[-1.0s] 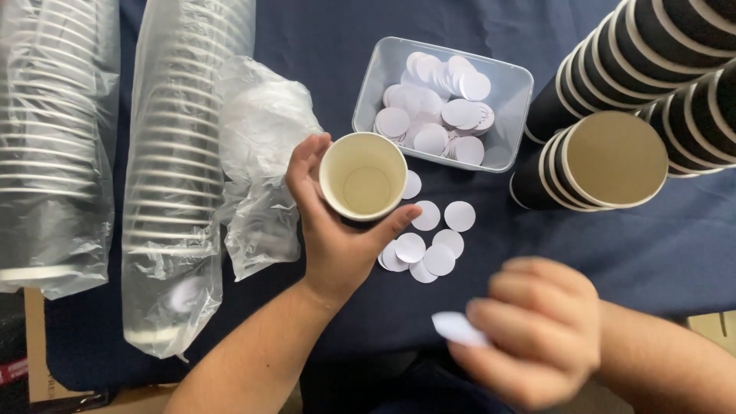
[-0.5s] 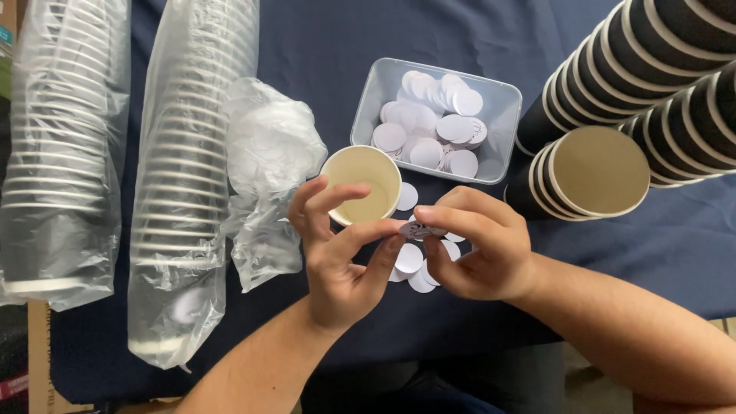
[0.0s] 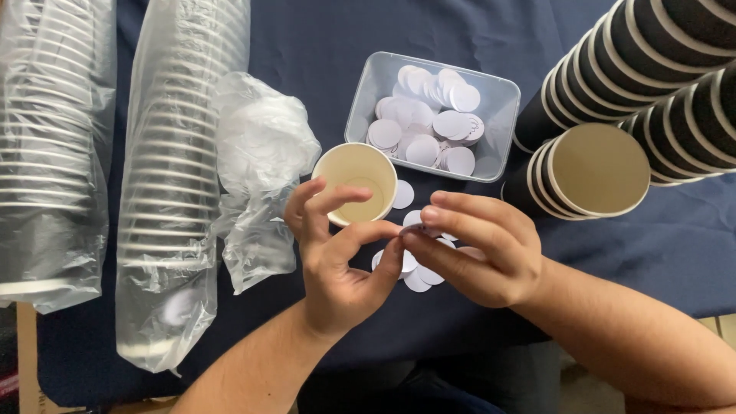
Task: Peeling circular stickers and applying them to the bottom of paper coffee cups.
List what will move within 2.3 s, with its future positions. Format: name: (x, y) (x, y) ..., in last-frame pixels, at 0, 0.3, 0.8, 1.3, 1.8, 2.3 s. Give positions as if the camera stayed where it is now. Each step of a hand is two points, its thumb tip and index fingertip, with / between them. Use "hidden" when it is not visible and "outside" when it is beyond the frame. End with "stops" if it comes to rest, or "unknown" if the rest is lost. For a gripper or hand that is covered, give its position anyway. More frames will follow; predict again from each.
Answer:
left hand: (397, 234)/(399, 236) (398, 241)/(402, 241) (401, 243)/(403, 245) (401, 244)/(403, 247) (404, 249)/(404, 254) (406, 254)/(406, 257)
right hand: (414, 232)/(411, 237) (411, 240)/(417, 226) (410, 247)/(411, 227) (412, 258)/(410, 229) stops

